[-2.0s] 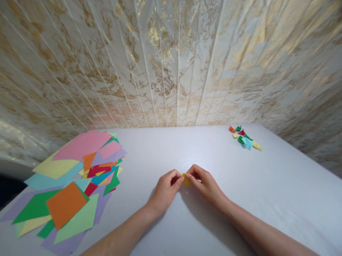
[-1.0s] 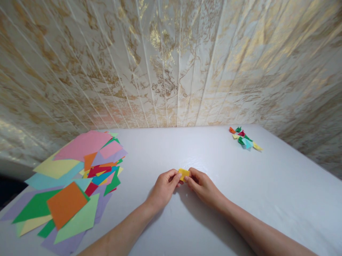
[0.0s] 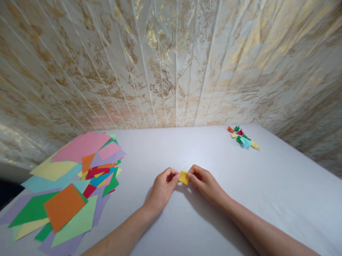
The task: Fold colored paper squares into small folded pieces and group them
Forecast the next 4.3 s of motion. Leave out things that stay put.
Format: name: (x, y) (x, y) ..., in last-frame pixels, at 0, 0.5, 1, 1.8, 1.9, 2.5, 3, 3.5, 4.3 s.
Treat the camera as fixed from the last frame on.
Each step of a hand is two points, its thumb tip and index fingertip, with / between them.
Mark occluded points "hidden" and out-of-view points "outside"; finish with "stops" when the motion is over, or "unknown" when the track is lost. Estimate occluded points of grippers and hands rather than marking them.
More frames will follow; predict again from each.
left hand: (180, 175)/(180, 180) (179, 183)/(185, 180) (178, 184)/(181, 186) (177, 179)/(176, 183) (177, 179)/(175, 183) (175, 179)/(175, 182) (176, 187)/(182, 185) (174, 189)/(181, 186) (178, 189)/(182, 181)
right hand: (187, 173)/(191, 181) (187, 174)/(190, 179) (190, 179)/(187, 180) (186, 178)/(186, 182) (186, 178)/(186, 182) (186, 177)/(186, 180) (189, 176)/(186, 179) (193, 187)/(185, 189) (191, 183)/(185, 182)

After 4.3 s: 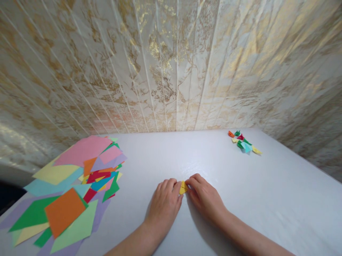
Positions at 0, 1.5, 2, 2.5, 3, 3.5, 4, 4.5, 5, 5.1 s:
left hand: (179, 194)/(183, 186) (182, 187)/(182, 193) (178, 183)/(178, 191) (177, 185)/(179, 190) (180, 190)/(183, 190) (178, 185)/(181, 189) (179, 186)/(180, 191) (179, 185)/(179, 189) (177, 184)/(179, 188) (176, 185)/(180, 186)
right hand: (192, 188)/(185, 187) (186, 186)/(187, 192) (189, 188)/(187, 187) (192, 191)/(186, 191) (193, 188)/(187, 189) (191, 182)/(190, 187) stops

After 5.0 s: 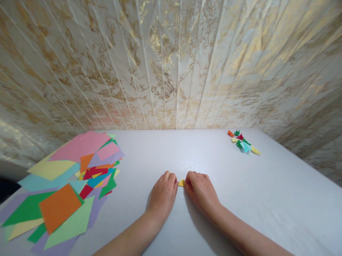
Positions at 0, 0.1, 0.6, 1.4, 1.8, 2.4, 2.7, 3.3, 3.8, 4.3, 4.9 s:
left hand: (174, 183)/(176, 186) (174, 184)/(178, 185) (174, 193)/(183, 188) (171, 196)/(177, 191) (177, 192)/(185, 183) (175, 190)/(181, 187) (175, 189)/(179, 188) (176, 187)/(180, 189) (176, 181)/(179, 185) (179, 183)/(182, 187) (182, 188)/(182, 187)
right hand: (189, 181)/(188, 185) (189, 182)/(188, 185) (193, 186)/(188, 188) (197, 194)/(189, 198) (195, 192)/(190, 196) (191, 190)/(183, 187) (190, 188)/(183, 187) (187, 186)/(180, 186) (187, 182)/(184, 182) (188, 183)/(185, 186) (186, 185)/(181, 185)

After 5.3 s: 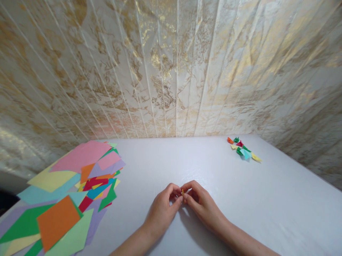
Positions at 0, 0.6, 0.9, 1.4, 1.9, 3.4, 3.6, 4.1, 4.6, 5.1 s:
left hand: (183, 196)/(183, 196) (180, 198)/(182, 197) (179, 199)/(179, 197) (180, 201)/(182, 199) (181, 194)/(179, 195) (182, 192)/(180, 198) (182, 193)/(181, 199) (183, 192)/(180, 199) (184, 192)/(179, 205) (184, 191)/(181, 199)
right hand: (185, 195)/(182, 194) (185, 195)/(182, 196) (183, 198)/(181, 197) (183, 199)/(180, 195) (184, 196)/(181, 197) (183, 196)/(186, 202) (184, 195)/(186, 203) (181, 197)/(187, 208) stops

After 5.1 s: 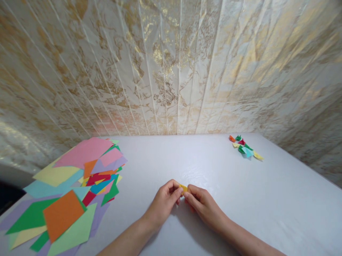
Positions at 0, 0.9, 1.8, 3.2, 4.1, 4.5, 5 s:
left hand: (186, 187)/(182, 195) (183, 187)/(182, 186) (183, 194)/(182, 194) (185, 188)/(183, 191) (185, 188)/(182, 196) (185, 187)/(182, 195) (182, 184)/(179, 192)
right hand: (184, 191)/(190, 204) (188, 196)/(184, 194) (187, 193)/(186, 195) (185, 187)/(189, 193) (183, 188)/(189, 197) (184, 188)/(189, 198) (185, 186)/(188, 195)

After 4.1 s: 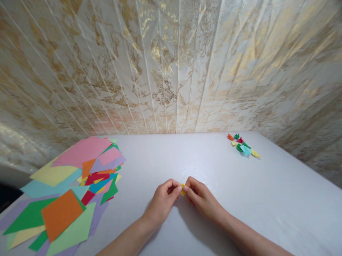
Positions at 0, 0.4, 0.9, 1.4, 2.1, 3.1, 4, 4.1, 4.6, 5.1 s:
left hand: (184, 186)/(181, 194) (184, 186)/(181, 193) (181, 182)/(178, 191) (183, 184)/(180, 192) (181, 182)/(178, 188) (184, 187)/(182, 188) (184, 189)/(180, 190) (184, 189)/(180, 192) (184, 186)/(178, 191) (182, 184)/(177, 188)

